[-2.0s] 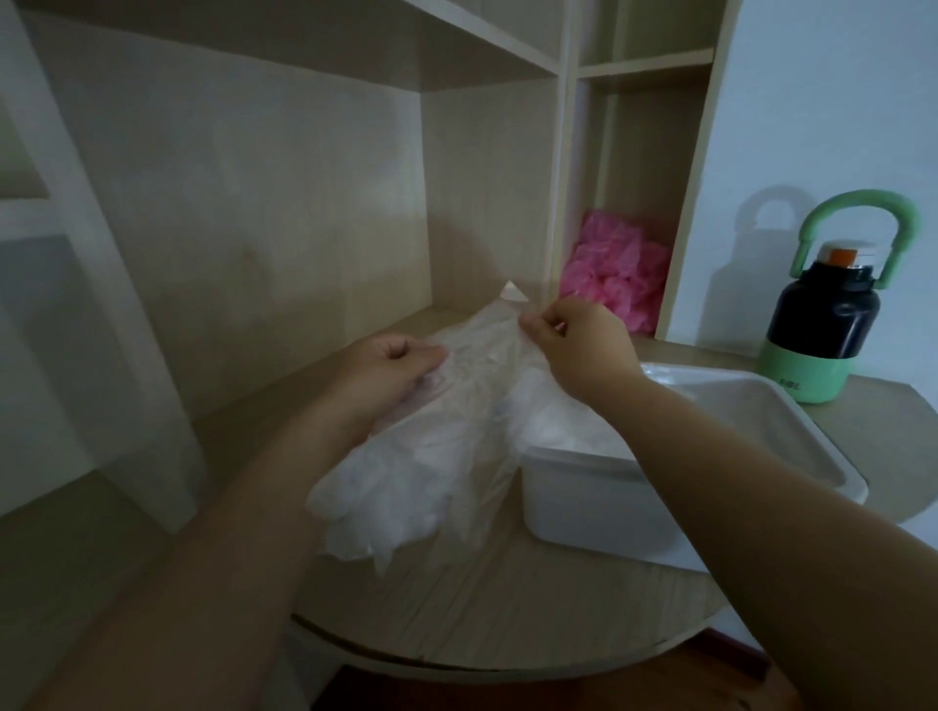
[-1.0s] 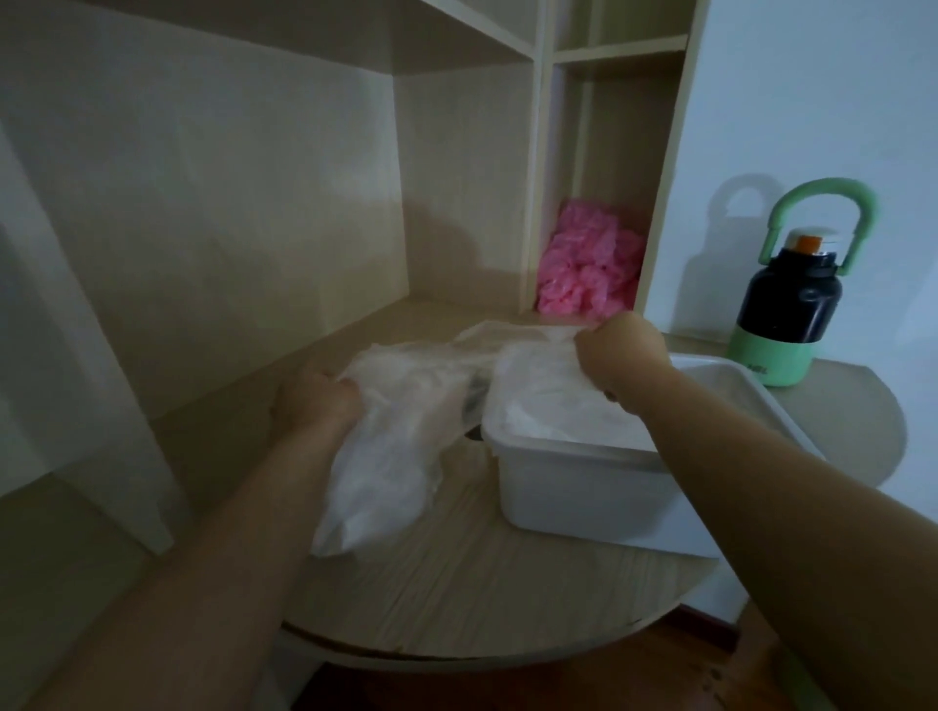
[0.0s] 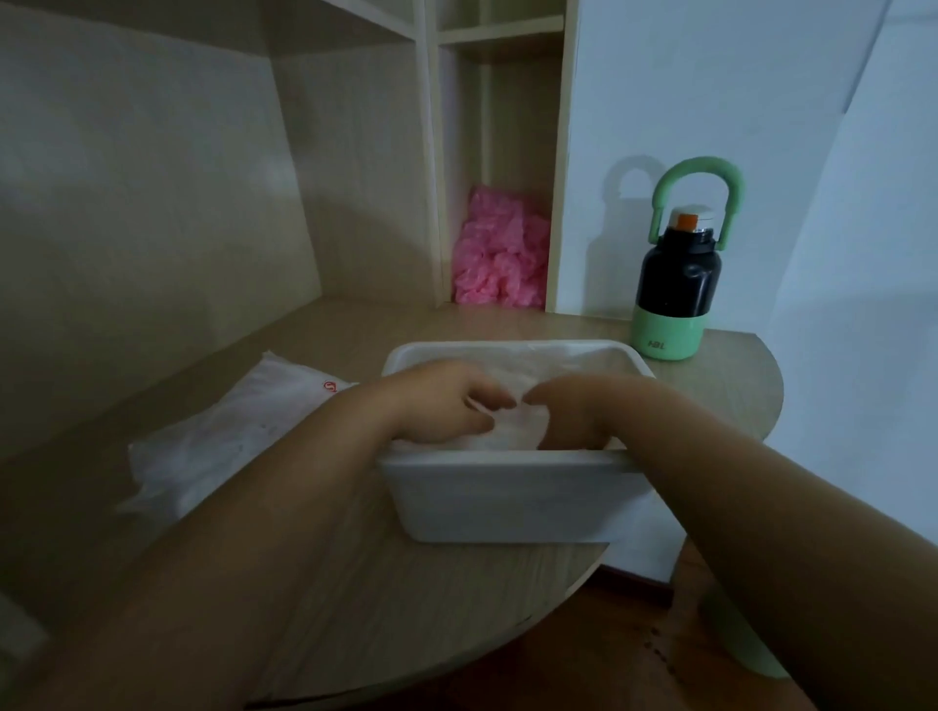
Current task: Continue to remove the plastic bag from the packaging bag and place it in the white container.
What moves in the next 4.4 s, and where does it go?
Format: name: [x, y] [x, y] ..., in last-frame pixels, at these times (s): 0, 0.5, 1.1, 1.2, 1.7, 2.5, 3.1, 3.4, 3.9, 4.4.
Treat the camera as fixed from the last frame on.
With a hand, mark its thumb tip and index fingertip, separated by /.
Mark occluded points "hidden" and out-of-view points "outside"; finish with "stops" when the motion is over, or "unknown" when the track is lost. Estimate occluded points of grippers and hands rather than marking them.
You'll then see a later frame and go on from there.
clear thin plastic bag: hidden hidden [289, 529] [290, 523] [346, 345] [362, 342] [363, 338] [430, 329] [535, 395] [516, 410]
left hand: [488, 417]/[513, 396] [475, 414]/[478, 388] [313, 464]/[288, 404] [297, 439]/[297, 425] [324, 349]/[351, 328] [302, 296]/[385, 348] [314, 308]/[308, 297] [326, 305]/[276, 265] [495, 425]/[491, 380] [487, 444]/[492, 428]
right hand: [529, 454]/[521, 403] [515, 400]/[524, 363] [383, 380]/[388, 368] [380, 379]/[385, 366] [324, 242]/[331, 299] [396, 271]/[392, 250] [412, 287]/[404, 292] [524, 312]/[522, 323] [574, 337]/[584, 292] [544, 455]/[543, 417]

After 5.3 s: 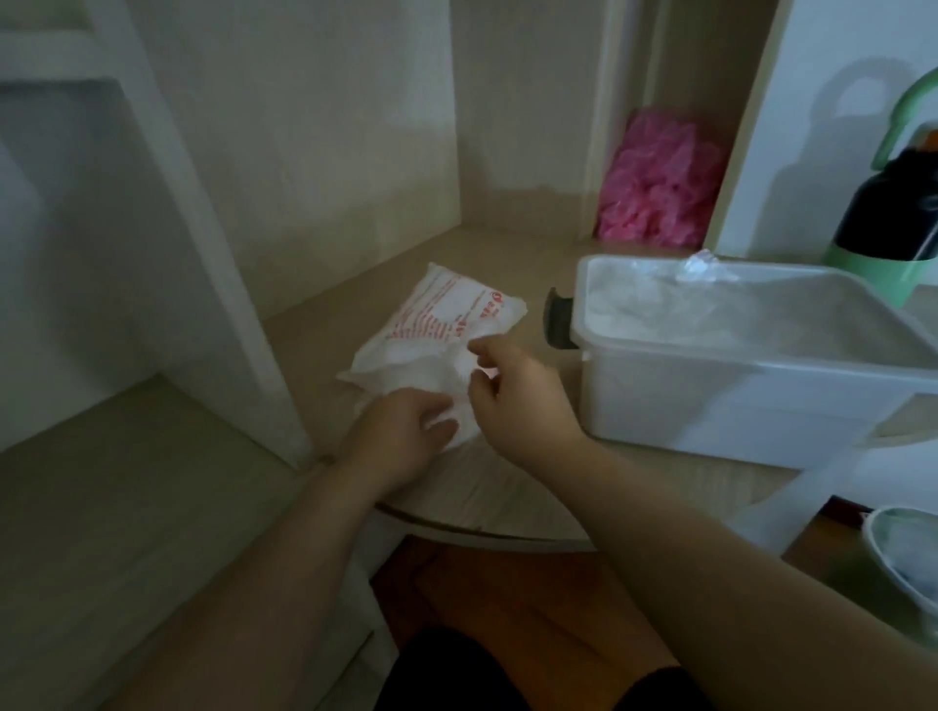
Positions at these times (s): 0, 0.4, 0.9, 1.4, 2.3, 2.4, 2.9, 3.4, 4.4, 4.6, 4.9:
clear thin plastic bag: hidden [454, 386] [463, 390] [398, 326] [585, 241] [584, 250] [724, 310] [743, 274] [697, 320] [701, 336] hidden
left hand: [455, 416]/[455, 397] [454, 408]/[448, 415] [450, 400]/[453, 402] [334, 272]/[333, 269] [565, 214]/[587, 224] [548, 199]/[562, 203] [680, 261]/[687, 229] [691, 229]/[702, 199] [674, 357]/[680, 317] [658, 363]/[667, 349] [672, 257]/[675, 246]
right hand: [471, 362]/[461, 328] [486, 413]/[485, 364] [469, 442]/[459, 381] [455, 425]/[451, 394] [651, 168]/[658, 166] [693, 187]/[707, 202] [814, 294]/[814, 290] [811, 189]/[804, 216] [720, 355]/[702, 309] [746, 373]/[715, 339] [699, 264]/[697, 234]

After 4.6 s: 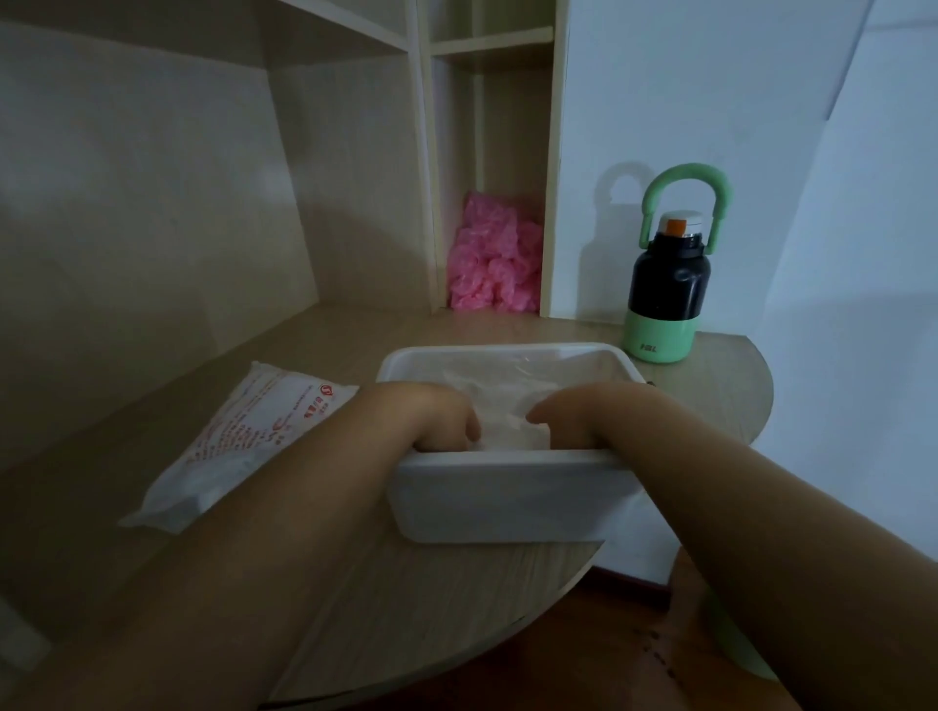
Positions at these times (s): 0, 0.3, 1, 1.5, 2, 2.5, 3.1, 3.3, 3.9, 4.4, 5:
clear thin plastic bag: hidden hidden hidden [264, 519] [239, 533] [162, 461] [251, 461] [314, 425] [514, 383] [508, 408] [466, 410]
left hand: [468, 453]/[485, 432] [442, 362]/[451, 347] [279, 543]/[292, 526] [262, 539]/[255, 553] [211, 521]/[212, 535] [121, 393]/[120, 406] [300, 378]/[307, 358] [282, 314]/[290, 323] [478, 387]/[474, 360] [460, 444]/[490, 412] [434, 389]/[438, 362]
right hand: [544, 452]/[524, 416] [473, 362]/[477, 330] [321, 513]/[316, 477] [297, 548]/[286, 526] [250, 584]/[265, 520] [237, 477]/[219, 419] [336, 308]/[370, 336] [392, 305]/[411, 339] [587, 345]/[589, 363] [534, 439]/[523, 377] [491, 371]/[504, 356]

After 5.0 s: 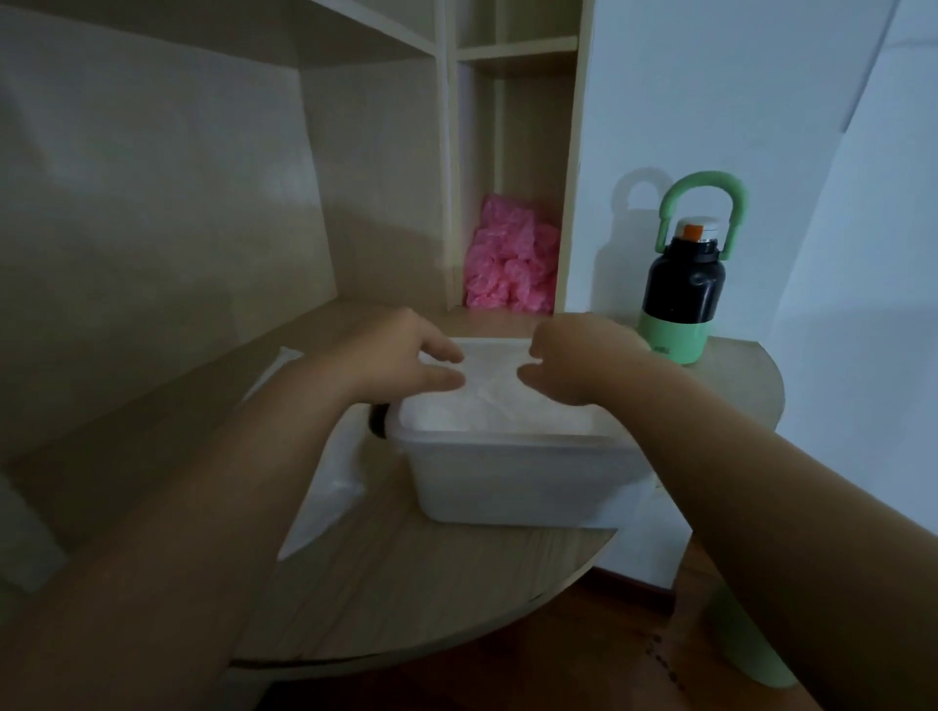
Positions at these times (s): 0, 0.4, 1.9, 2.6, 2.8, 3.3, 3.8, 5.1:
clear thin plastic bag: hidden hidden [292, 481] [217, 466] [235, 472] [224, 464] [243, 409] [527, 357]
left hand: [467, 374]/[468, 350] [303, 396]/[320, 378] [274, 505]/[274, 506] [172, 411]/[171, 421] [209, 396]/[208, 400] [129, 343]/[130, 351] [239, 269]/[242, 277] [463, 275]/[459, 249]
right hand: [518, 361]/[530, 348] [324, 394]/[313, 382] [303, 537]/[302, 478] [272, 501]/[280, 446] [222, 452]/[267, 377] [360, 511]/[365, 501] [321, 349]/[331, 258] [592, 336]/[597, 343]

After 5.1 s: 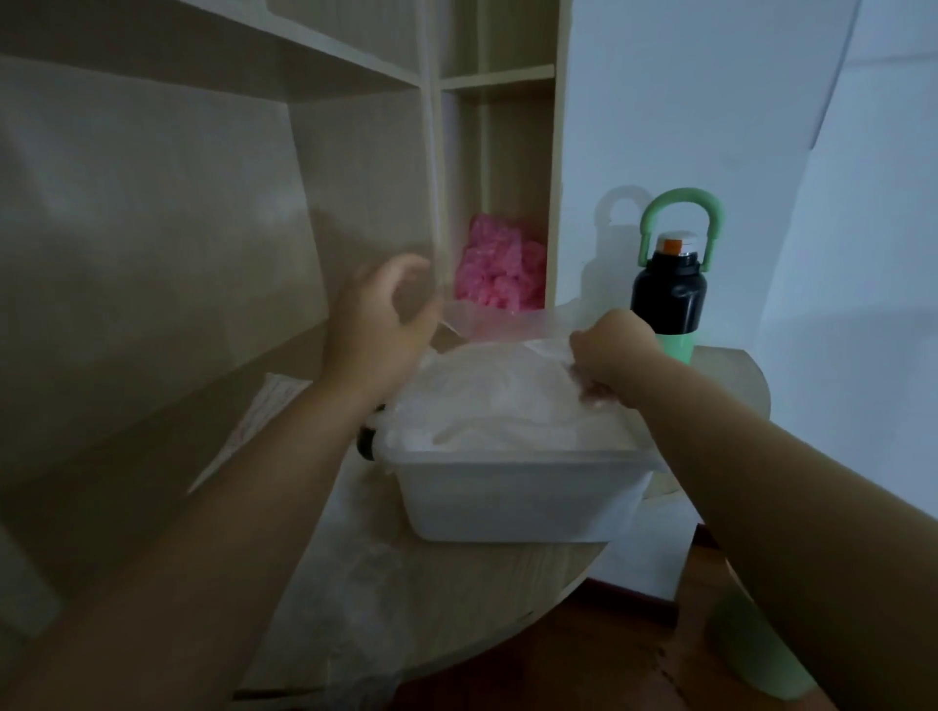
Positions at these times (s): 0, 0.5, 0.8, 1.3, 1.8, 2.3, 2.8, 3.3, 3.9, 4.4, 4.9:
clear thin plastic bag: [506, 374] [514, 396] [522, 430] hidden hidden hidden hidden hidden hidden hidden hidden
clear thin plastic bag: [344, 616] [344, 616] [344, 616] [344, 616] [316, 607] [292, 510] [420, 374] [528, 400] [514, 423] [444, 426] hidden
clear thin plastic bag: hidden hidden hidden hidden hidden hidden [338, 584] [338, 584] [338, 584] [338, 584] [320, 580]
left hand: [439, 297]/[435, 271] [509, 448]/[509, 412] [490, 455]/[511, 441] [366, 413]/[375, 412] [315, 575]/[341, 567] [302, 470]/[303, 433] [298, 319]/[308, 328] [498, 395]/[498, 403] [477, 456]/[495, 431] [432, 375]/[439, 370] [315, 595]/[327, 594]
right hand: [570, 351]/[574, 358] [519, 417]/[518, 371] [551, 459]/[544, 430] [382, 400]/[378, 388] [342, 543]/[352, 511] [370, 374]/[359, 415] [504, 337]/[509, 362] [596, 360]/[606, 336] [537, 457]/[532, 414] [466, 362]/[466, 349] [347, 606]/[337, 529]

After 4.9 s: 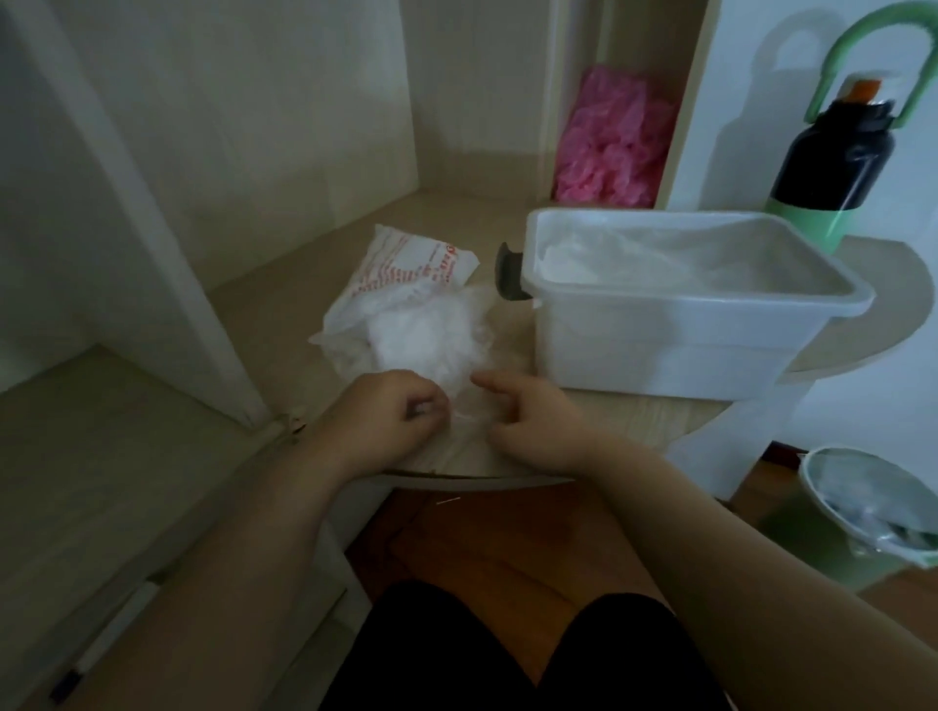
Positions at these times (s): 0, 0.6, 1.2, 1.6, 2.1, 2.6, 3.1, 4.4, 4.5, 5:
clear thin plastic bag: [457, 396] [470, 231] [692, 238] [678, 271] [635, 276] [600, 255] hidden hidden hidden hidden
clear thin plastic bag: hidden hidden hidden hidden hidden hidden [424, 346] [381, 268] [405, 277] [461, 250]
left hand: [450, 410]/[459, 411] [397, 182]/[403, 193] [661, 233]/[663, 213] [597, 300]/[616, 279] [596, 308]/[595, 303] [553, 213]/[578, 189] [442, 389]/[437, 373] [354, 201]/[371, 237] [378, 186]/[404, 228] [448, 153]/[465, 156]
right hand: [479, 423]/[465, 361] [555, 190]/[557, 224] [741, 240]/[738, 270] [742, 251]/[752, 239] [672, 320]/[665, 312] [622, 188]/[609, 179] [468, 375]/[460, 333] [403, 228]/[431, 127] [396, 219]/[417, 115] [547, 170]/[557, 181]

